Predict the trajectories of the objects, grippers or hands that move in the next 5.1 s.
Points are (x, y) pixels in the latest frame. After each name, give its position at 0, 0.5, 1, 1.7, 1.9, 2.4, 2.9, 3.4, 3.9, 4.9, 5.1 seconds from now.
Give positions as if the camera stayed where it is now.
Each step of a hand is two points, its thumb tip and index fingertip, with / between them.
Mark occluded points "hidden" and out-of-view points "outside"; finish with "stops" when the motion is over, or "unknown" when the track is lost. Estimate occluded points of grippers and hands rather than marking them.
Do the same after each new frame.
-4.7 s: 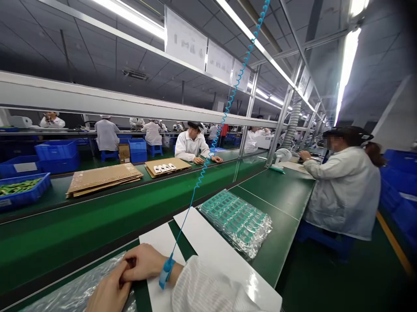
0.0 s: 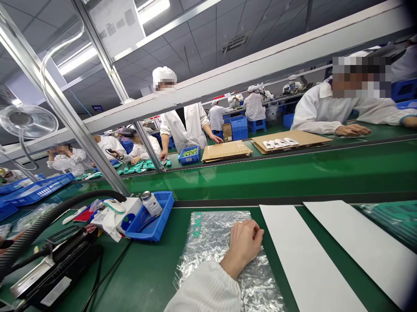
left hand: (261, 231)/(260, 236) (259, 230)/(260, 235) (259, 226)/(258, 236) (252, 219)/(245, 208) (249, 220)/(242, 205) (249, 221)/(243, 205) (247, 221)/(242, 206) (249, 220)/(243, 206) stops

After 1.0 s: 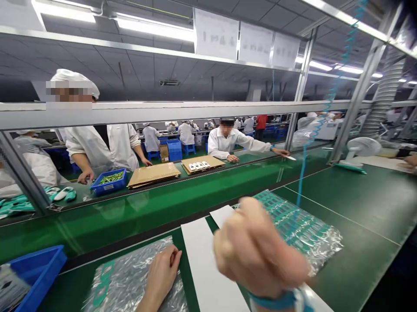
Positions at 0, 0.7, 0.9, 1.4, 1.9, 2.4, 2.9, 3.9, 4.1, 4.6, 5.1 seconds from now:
left hand: (177, 251)/(176, 263) (171, 246)/(167, 236) (169, 248)/(165, 233) (169, 249)/(165, 232) stops
right hand: (235, 231)/(226, 235) (163, 237)/(168, 243) (165, 242)/(167, 244) stops

